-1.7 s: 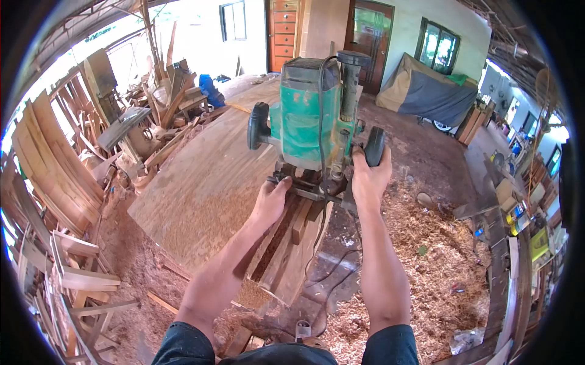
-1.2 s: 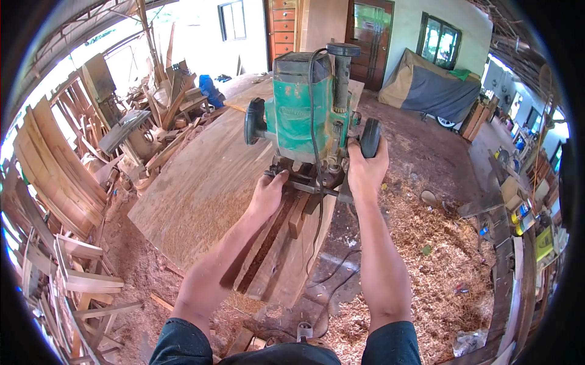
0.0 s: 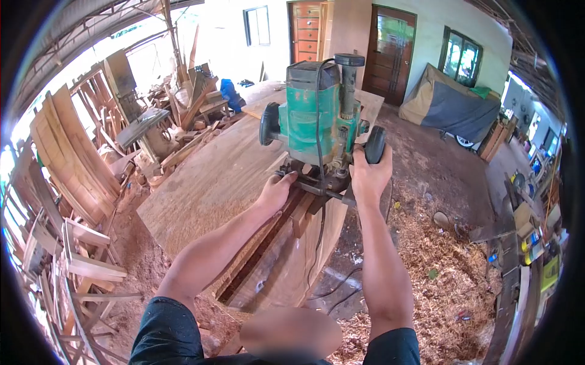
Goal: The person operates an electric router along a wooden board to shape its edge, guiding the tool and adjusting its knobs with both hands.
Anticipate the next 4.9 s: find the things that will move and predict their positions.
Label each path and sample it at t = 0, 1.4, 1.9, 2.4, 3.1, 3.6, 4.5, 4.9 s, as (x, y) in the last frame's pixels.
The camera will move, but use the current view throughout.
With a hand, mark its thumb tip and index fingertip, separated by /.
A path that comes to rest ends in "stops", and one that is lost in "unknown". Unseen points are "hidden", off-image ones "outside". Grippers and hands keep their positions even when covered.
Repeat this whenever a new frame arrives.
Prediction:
green electric plunge router: (314, 123) (331, 108) (336, 102) (340, 96) (347, 91) (351, 88) stops
left hand: (294, 171)/(297, 180) (313, 150)/(314, 158) (320, 142)/(323, 147) (326, 133)/(328, 141) (332, 124)/(335, 133) (337, 121)/(339, 129) (341, 117)/(340, 126) (340, 118)/(339, 124)
right hand: (358, 145)/(367, 146) (368, 124)/(377, 123) (372, 118)/(379, 117) (375, 110)/(381, 109) (378, 103)/(384, 103) (381, 102)/(386, 101) stops

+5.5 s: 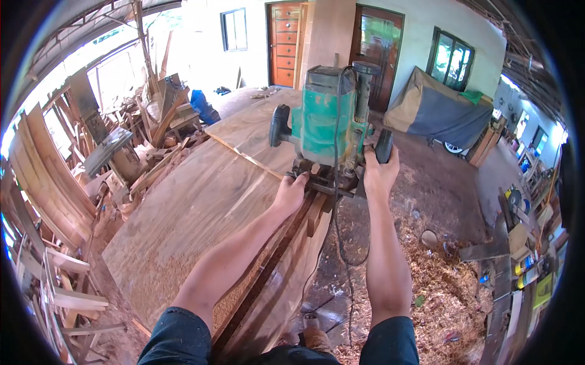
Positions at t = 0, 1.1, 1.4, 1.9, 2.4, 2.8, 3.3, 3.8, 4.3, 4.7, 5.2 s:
green electric plunge router: (325, 125) (336, 113) (338, 111) (342, 108) (344, 106) (342, 104) (344, 103) (347, 102) (355, 116) (343, 135) (343, 136)
left hand: (308, 172)/(308, 177) (317, 153)/(319, 161) (320, 151)/(319, 159) (320, 149)/(321, 156) (323, 144)/(322, 151) (325, 141)/(323, 150) (326, 144)/(322, 154) (316, 88)/(312, 95) (313, 105)/(307, 110) (300, 125)/(292, 128) (298, 129)/(293, 132)
right hand: (370, 147)/(378, 145) (375, 131)/(380, 130) (375, 128)/(382, 127) (376, 125)/(381, 123) (377, 122)/(382, 121) (377, 121)/(382, 119) (378, 122)/(382, 120) (381, 118)/(386, 114) (395, 141)/(401, 137) (387, 159)/(395, 151) (393, 161)/(396, 154)

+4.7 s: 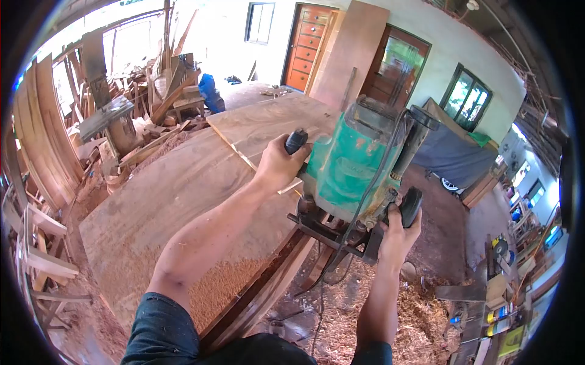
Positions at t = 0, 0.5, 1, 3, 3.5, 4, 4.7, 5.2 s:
green electric plunge router: (355, 169) (354, 170) (353, 173) (334, 177) hidden hidden (353, 173) (351, 170)
left hand: (309, 147)/(300, 147) (307, 152)/(300, 152) (305, 151)/(299, 147) outside unknown
right hand: (395, 205)/(404, 197) (401, 209)/(405, 200) (399, 225)/(406, 215) (384, 209)/(416, 186) unknown

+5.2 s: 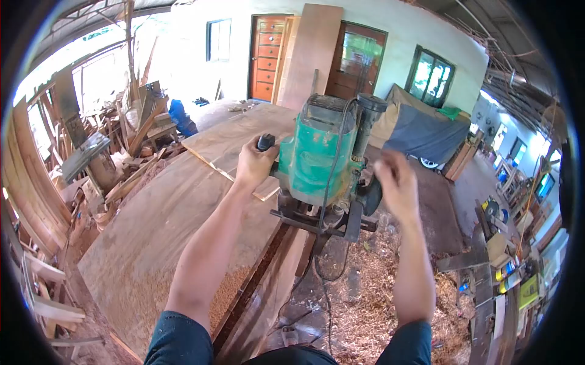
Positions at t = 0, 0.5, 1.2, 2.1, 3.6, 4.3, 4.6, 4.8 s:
right hand: (378, 164)/(385, 150) (375, 101)/(372, 96) (362, 102)/(382, 103) (357, 102)/(374, 105) (360, 98)/(379, 101) (362, 104)/(380, 99) (362, 98)/(381, 102) (358, 97)/(373, 106)

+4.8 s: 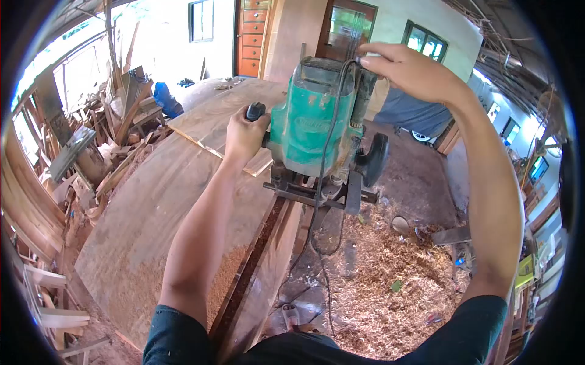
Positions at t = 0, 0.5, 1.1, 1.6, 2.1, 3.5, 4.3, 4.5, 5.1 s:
green electric plunge router: (317, 128) (316, 128) (314, 128) (310, 130) (312, 126) outside hidden hidden hidden
left hand: (267, 115)/(262, 115) (268, 116)/(261, 115) (268, 116)/(260, 114) (266, 118)/(259, 116) (268, 117)/(260, 116) outside unknown

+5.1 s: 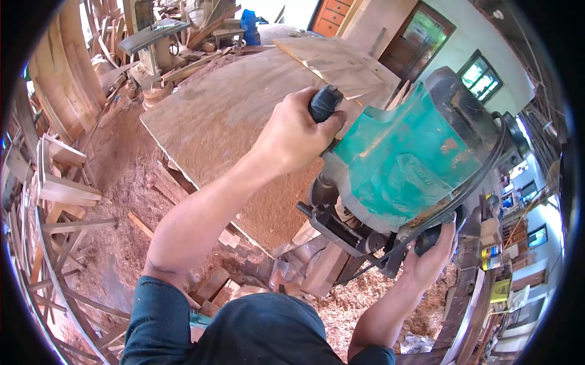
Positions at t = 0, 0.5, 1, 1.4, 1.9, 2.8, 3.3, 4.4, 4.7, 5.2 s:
green electric plunge router: (411, 169) (408, 158) (411, 165) (406, 168) (400, 168) (405, 167) (400, 165) (400, 170) (402, 165) (403, 160)
right hand: (454, 217)/(446, 212) (456, 211)/(445, 202) (453, 216)/(444, 205) (448, 228)/(441, 209) (446, 232)/(444, 214) (441, 223)/(456, 208) (436, 220)/(452, 204) (455, 229)/(458, 209) (453, 223)/(457, 205) (454, 217)/(461, 202)

